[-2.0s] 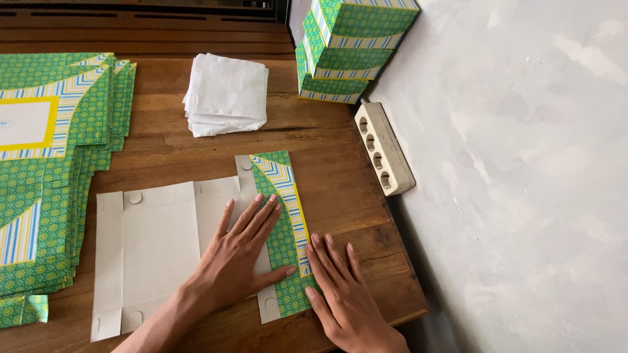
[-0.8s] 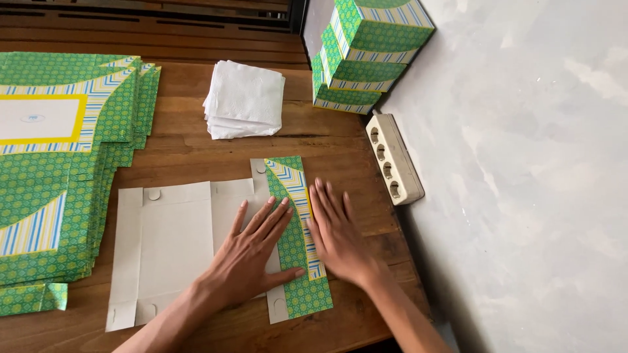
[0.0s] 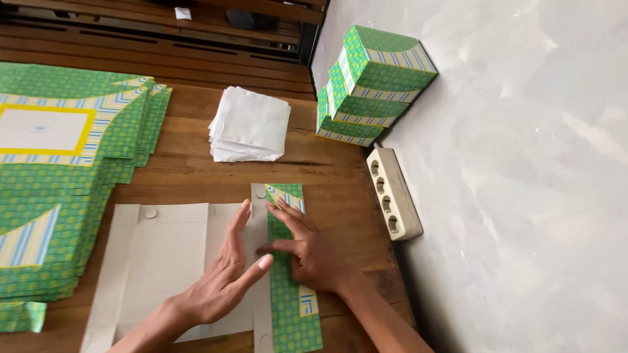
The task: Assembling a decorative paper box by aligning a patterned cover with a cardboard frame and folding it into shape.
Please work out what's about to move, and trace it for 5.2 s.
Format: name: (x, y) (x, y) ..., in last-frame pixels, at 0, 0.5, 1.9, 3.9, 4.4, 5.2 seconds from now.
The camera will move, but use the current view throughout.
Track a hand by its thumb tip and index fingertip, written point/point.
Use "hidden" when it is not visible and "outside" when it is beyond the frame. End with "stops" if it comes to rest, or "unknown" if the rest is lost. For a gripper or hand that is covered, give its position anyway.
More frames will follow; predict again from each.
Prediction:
green patterned cardboard box blank: (211, 273) (218, 269) (214, 230) (227, 259) (220, 259) (228, 265)
left hand: (268, 258)/(248, 203) (249, 236)/(245, 196) (10, 142)/(127, 128) unknown
right hand: (290, 249)/(262, 253) (300, 255)/(271, 259) (343, 204)/(361, 215) (322, 216)/(335, 235) (321, 213)/(335, 232) (325, 218)/(336, 233)

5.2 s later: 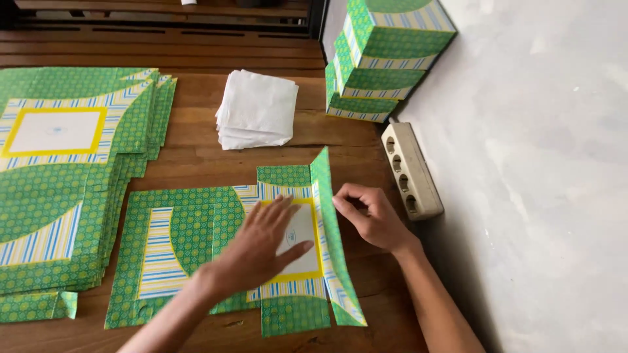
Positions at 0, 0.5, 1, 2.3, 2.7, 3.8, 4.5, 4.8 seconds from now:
green patterned cardboard box blank: (238, 250) (228, 247) (225, 250) (223, 250) (224, 252) (229, 245) (258, 233) (262, 239)
left hand: (311, 243)/(301, 200) (310, 267)/(305, 211) (313, 273)/(304, 212) (312, 273)/(303, 212) (312, 274)/(304, 213) (245, 209)/(249, 178) (237, 205)/(274, 194) (204, 225)/(245, 211)
right hand: (335, 200)/(347, 215) (309, 249)/(302, 228) (312, 242)/(312, 203) (313, 250)/(328, 207) (310, 201)/(325, 167) (316, 235)/(270, 225) (361, 216)/(350, 199) (376, 201)/(376, 181)

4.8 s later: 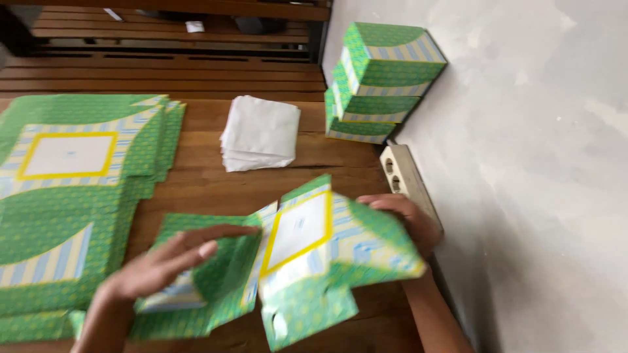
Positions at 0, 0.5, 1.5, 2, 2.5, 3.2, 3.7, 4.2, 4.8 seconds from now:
green patterned cardboard box blank: (267, 260) (284, 179) (282, 263) (292, 286) (315, 279) (280, 292) (267, 291) (267, 296) (271, 295)
left hand: (212, 247)/(250, 232) (147, 258)/(184, 221) (229, 220)/(231, 207) (190, 222)/(192, 194) (303, 322)/(310, 262) (311, 323)/(314, 271) (253, 270)/(279, 241) (272, 267)/(274, 226) (306, 326)/(300, 246)
right hand: (374, 224)/(375, 204) (394, 226)/(405, 216) (333, 347)/(335, 330) (384, 314)/(372, 291) (406, 256)/(400, 237) (337, 270)/(314, 259) (283, 306)/(278, 271) (282, 307)/(282, 269) outside/(317, 315)

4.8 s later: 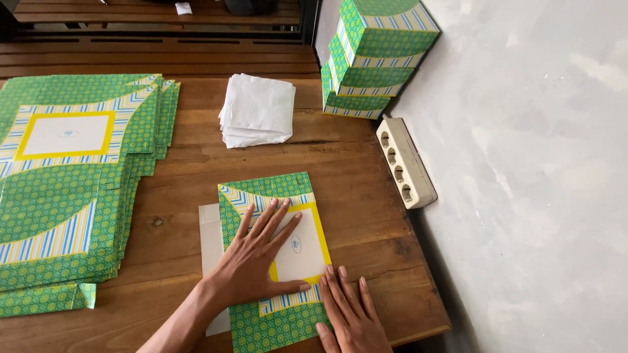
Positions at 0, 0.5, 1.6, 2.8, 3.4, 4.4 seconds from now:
left hand: (309, 288)/(301, 213) (309, 289)/(298, 211) (310, 288)/(297, 212) (282, 268)/(276, 201) (244, 240)/(224, 185) (214, 186)/(210, 157)
right hand: (315, 319)/(320, 277) (314, 222)/(318, 189) (317, 237)/(321, 201) (314, 273)/(323, 229) (301, 210)/(309, 180) (302, 215)/(304, 207)

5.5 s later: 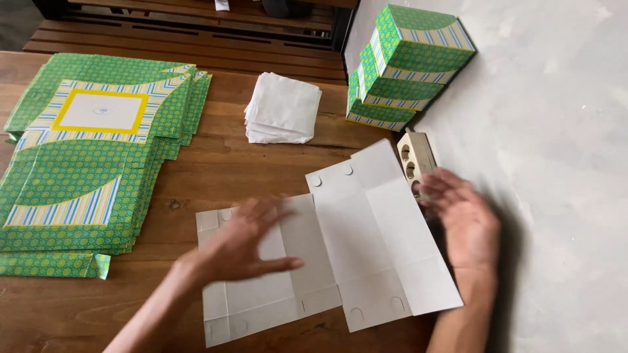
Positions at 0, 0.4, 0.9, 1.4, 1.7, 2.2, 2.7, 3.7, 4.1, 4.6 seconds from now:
green patterned cardboard box blank: (324, 253) (310, 255) (308, 254) (292, 255) (291, 252) (331, 255) (332, 255) (339, 252) stops
left hand: (297, 267)/(297, 213) (233, 270)/(213, 216) (225, 258)/(213, 211) (231, 209)/(213, 192) (202, 164)/(204, 165) (269, 199)/(294, 207) (286, 291)/(294, 231) (274, 215)/(267, 177) (279, 237)/(271, 182) (282, 296)/(276, 191)
right hand: (460, 190)/(438, 172) (426, 215)/(406, 198) (296, 261)/(281, 238) (278, 254)/(273, 218) (278, 245)/(285, 200) (370, 178)/(342, 165) (323, 210)/(335, 161) (278, 279)/(284, 196) (279, 273)/(284, 196) (294, 226)/(291, 192)

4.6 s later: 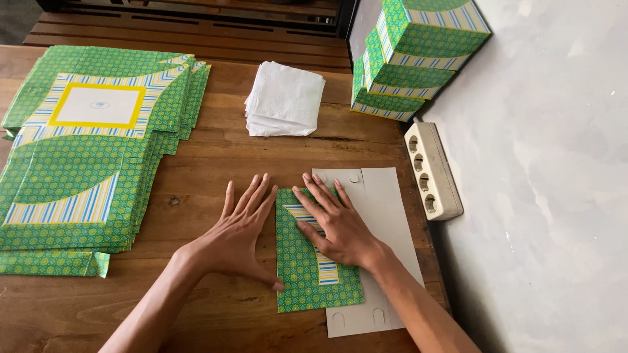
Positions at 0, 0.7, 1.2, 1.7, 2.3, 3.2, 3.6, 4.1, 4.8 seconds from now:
left hand: (284, 296)/(277, 187) (320, 281)/(290, 212) (333, 347)/(289, 287) (295, 266)/(283, 225) (302, 241)/(290, 201) (288, 219)/(278, 182) (285, 209)/(288, 199) (319, 295)/(293, 232) (312, 293)/(312, 268)
right hand: (296, 224)/(293, 189) (304, 217)/(301, 180) (304, 214)/(316, 172) (305, 213)/(317, 172) (303, 213)/(317, 172) (303, 216)/(316, 173) (300, 214)/(314, 177) (304, 215)/(317, 173) (363, 171)/(350, 163)

